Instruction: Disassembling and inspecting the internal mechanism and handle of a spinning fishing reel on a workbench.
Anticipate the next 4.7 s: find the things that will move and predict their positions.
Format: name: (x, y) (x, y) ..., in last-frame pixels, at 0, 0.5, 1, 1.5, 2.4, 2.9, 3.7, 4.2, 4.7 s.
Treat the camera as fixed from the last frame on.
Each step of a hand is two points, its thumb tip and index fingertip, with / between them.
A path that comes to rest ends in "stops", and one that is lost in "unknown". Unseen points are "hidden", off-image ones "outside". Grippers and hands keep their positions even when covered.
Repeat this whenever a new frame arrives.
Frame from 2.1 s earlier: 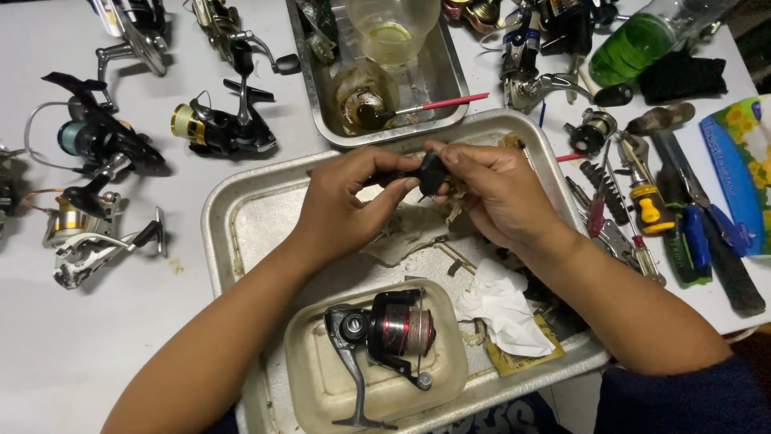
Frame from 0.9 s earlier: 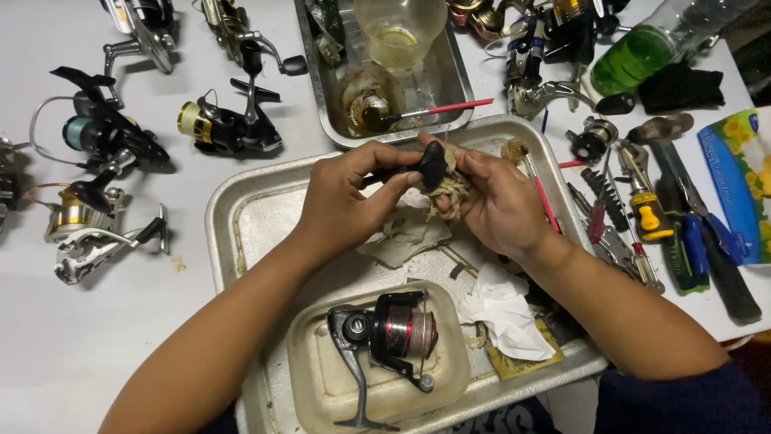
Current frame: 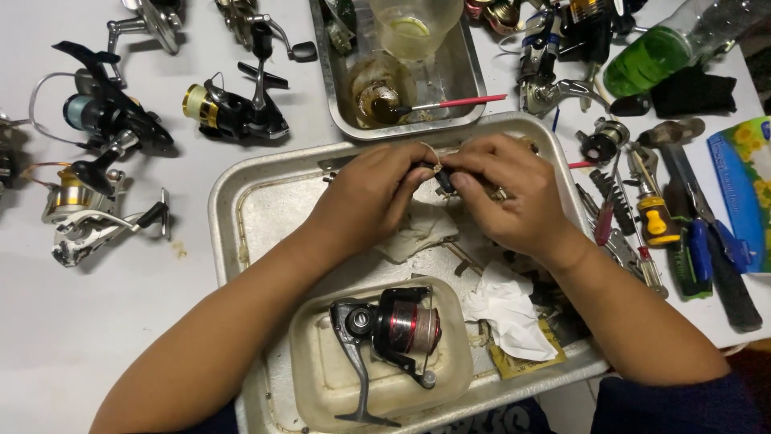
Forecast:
reel crank handle with black knob: (438, 180) (427, 178) (434, 192) (443, 207) (443, 198) (440, 182) (447, 181) (440, 168) (441, 180)
frayed dirty beige rag: (492, 190) (441, 182) (455, 175) (461, 195) (473, 189) (454, 180) (459, 191) (469, 184) (471, 173)
left hand: (427, 169)/(434, 156) (430, 175)/(431, 161) (434, 192)/(437, 179) (440, 190)/(446, 177) (437, 189)/(442, 175) (442, 186)/(437, 171) (446, 178)/(440, 174) (431, 169)/(438, 155) (423, 176)/(430, 170)
right hand: (449, 172)/(443, 159) (439, 185)/(435, 174) (446, 203)/(448, 199) (452, 190)/(452, 185) (493, 153)/(486, 160) (444, 184)/(438, 162) (463, 156)/(441, 156) (494, 146)/(482, 103) (476, 156)/(484, 126)

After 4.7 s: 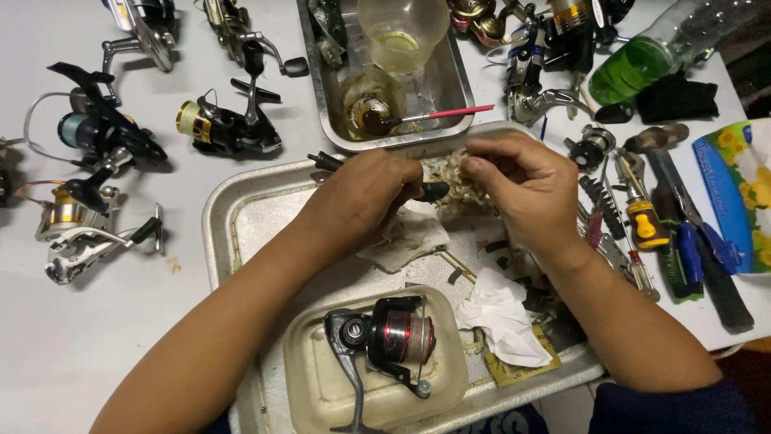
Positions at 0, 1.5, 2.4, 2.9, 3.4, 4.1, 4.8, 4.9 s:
reel crank handle with black knob: (428, 190) (430, 211) (426, 199) (425, 202) (428, 203) (426, 197) (435, 194) (430, 188)
frayed dirty beige rag: (458, 183) (438, 180) (441, 176) (451, 179) (446, 172) (445, 176) (445, 218) (449, 219)
left hand: (411, 187)/(417, 181) (414, 207)/(414, 199) (411, 195)/(408, 199) (412, 199)/(409, 202) (414, 199)/(406, 201) (415, 195)/(401, 195) (423, 196)/(424, 185) (429, 194)/(438, 165)
right hand: (461, 166)/(468, 137) (446, 207)/(444, 203) (434, 214)/(433, 191) (439, 219)/(440, 201) (439, 219)/(435, 201) (450, 211)/(451, 202) (443, 197)/(460, 170) (439, 197)/(450, 165)

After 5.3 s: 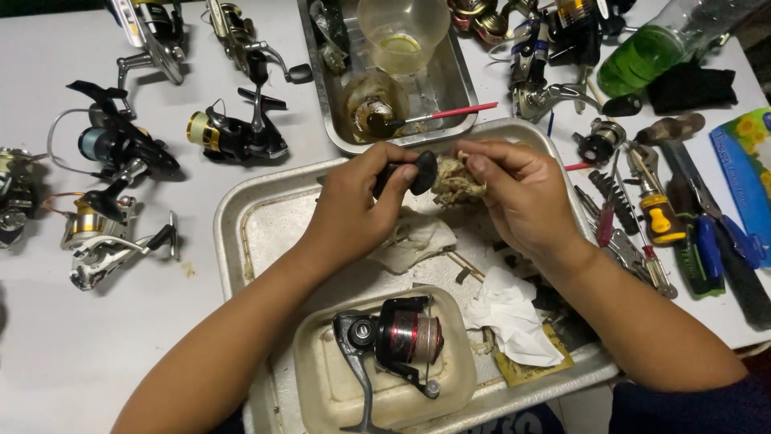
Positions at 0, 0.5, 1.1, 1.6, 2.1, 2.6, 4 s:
reel crank handle with black knob: (410, 172) (421, 176) (418, 178) (420, 174) (413, 174) (420, 194) (418, 183)
frayed dirty beige rag: (455, 181) (439, 203) (443, 209) (428, 216) (450, 195) hidden (443, 182)
left hand: (414, 171)/(422, 158) (416, 170)/(425, 159) (421, 176)/(428, 165) (422, 176)/(429, 160) (412, 181)/(409, 150) (429, 200)/(433, 155) (431, 191)/(432, 170)
right hand: (472, 155)/(464, 149) (433, 200)/(436, 150) (448, 169)/(436, 171) (426, 191)/(426, 162) (449, 165)/(438, 153) (443, 184)/(435, 172) (439, 195)/(435, 191)

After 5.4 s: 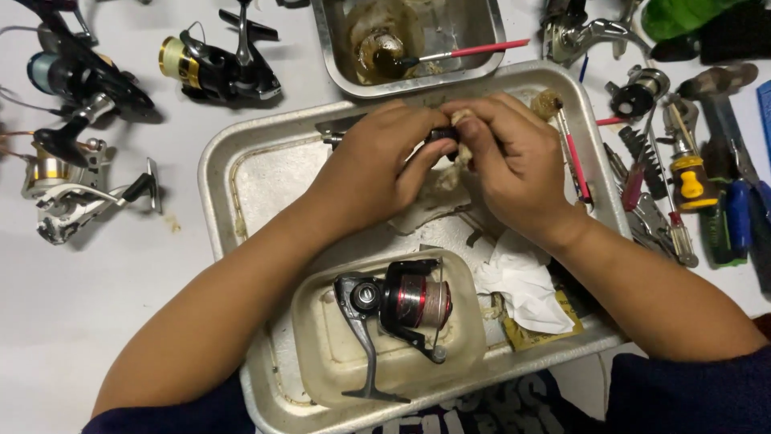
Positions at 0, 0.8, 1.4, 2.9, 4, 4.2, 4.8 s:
reel crank handle with black knob: (438, 136) (444, 126) (449, 135) (425, 88) (362, 59) (358, 60) (374, 62)
frayed dirty beige rag: (458, 151) (489, 141) (486, 122) hidden (483, 148) stops
left hand: (448, 145)/(452, 129) (448, 137)/(447, 127) (452, 140)/(455, 145) (392, 77)/(398, 4) (349, 38)/(379, 38) (348, 38)/(378, 29) (366, 65)/(386, 42)
right hand: (459, 117)/(438, 101) (494, 85)/(495, 59) (478, 146)/(488, 110) (428, 120)/(415, 118) (540, 103)/(520, 54) (516, 111)/(494, 80) (519, 154)/(518, 148)

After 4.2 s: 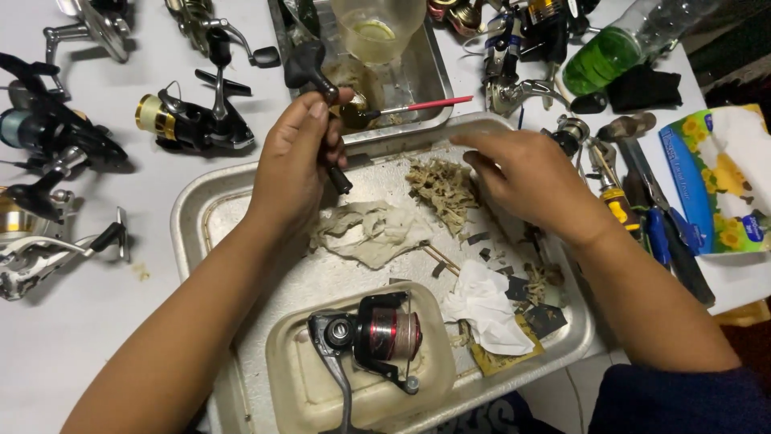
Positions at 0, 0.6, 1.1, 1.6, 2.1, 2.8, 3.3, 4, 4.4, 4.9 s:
reel crank handle with black knob: (328, 121) (342, 121) (374, 135) (391, 164) (385, 153) (389, 155) (438, 120) (420, 117) (400, 131) (371, 206)
frayed dirty beige rag: (442, 192) (442, 192) (445, 172) (410, 183) (424, 164) (411, 164) (445, 146) (407, 165) (413, 171) (377, 220)
left hand: (319, 104)/(344, 95) (335, 124)/(352, 105) (373, 153)/(375, 127) (396, 174)/(388, 154) (385, 162)/(386, 140) (390, 165)/(388, 146) (413, 193)/(415, 158) (404, 188)/(407, 174) (380, 165)/(390, 166) (347, 131)/(365, 170)
right hand: (466, 160)/(445, 135) (473, 195)/(472, 189) (482, 146)/(491, 141) (398, 134)/(408, 102) (416, 136)/(407, 140) (412, 141)/(393, 133) (461, 102)/(450, 96) (408, 154)/(395, 137) (415, 152)/(400, 146) (377, 201)/(382, 214)

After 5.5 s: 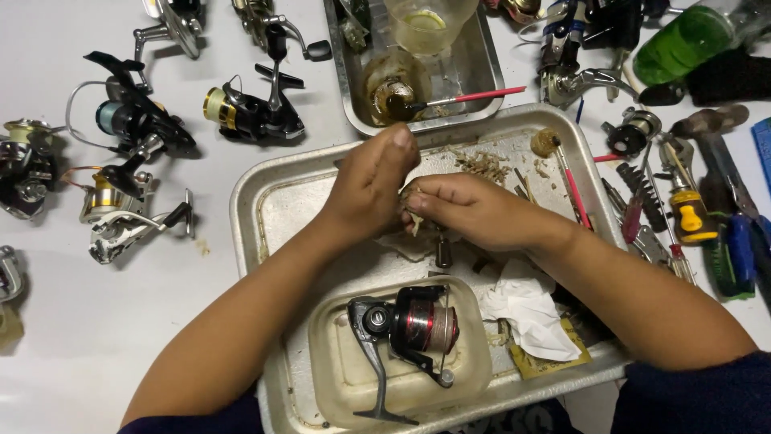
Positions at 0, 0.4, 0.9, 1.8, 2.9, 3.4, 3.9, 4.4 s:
reel crank handle with black knob: (416, 211) (402, 183) (410, 177) (409, 168) (418, 221) (418, 215) (404, 173) (448, 184)
frayed dirty beige rag: (413, 211) (426, 196) (433, 200) (417, 176) (427, 177) (430, 184) (407, 203) (444, 158)
left hand: (391, 126)/(403, 169) (368, 112)/(385, 155) (398, 116)/(400, 147) (397, 127)/(415, 124) (419, 149)/(423, 137) (412, 140)/(417, 128) (385, 120)/(391, 109) (416, 149)/(443, 108)
right hand: (412, 201)/(422, 232) (429, 203)/(426, 209) (433, 183)/(431, 213) (421, 178)/(421, 171) (438, 166)/(439, 199) (427, 183)/(418, 192) (416, 183)/(420, 215) (442, 167)/(444, 198)

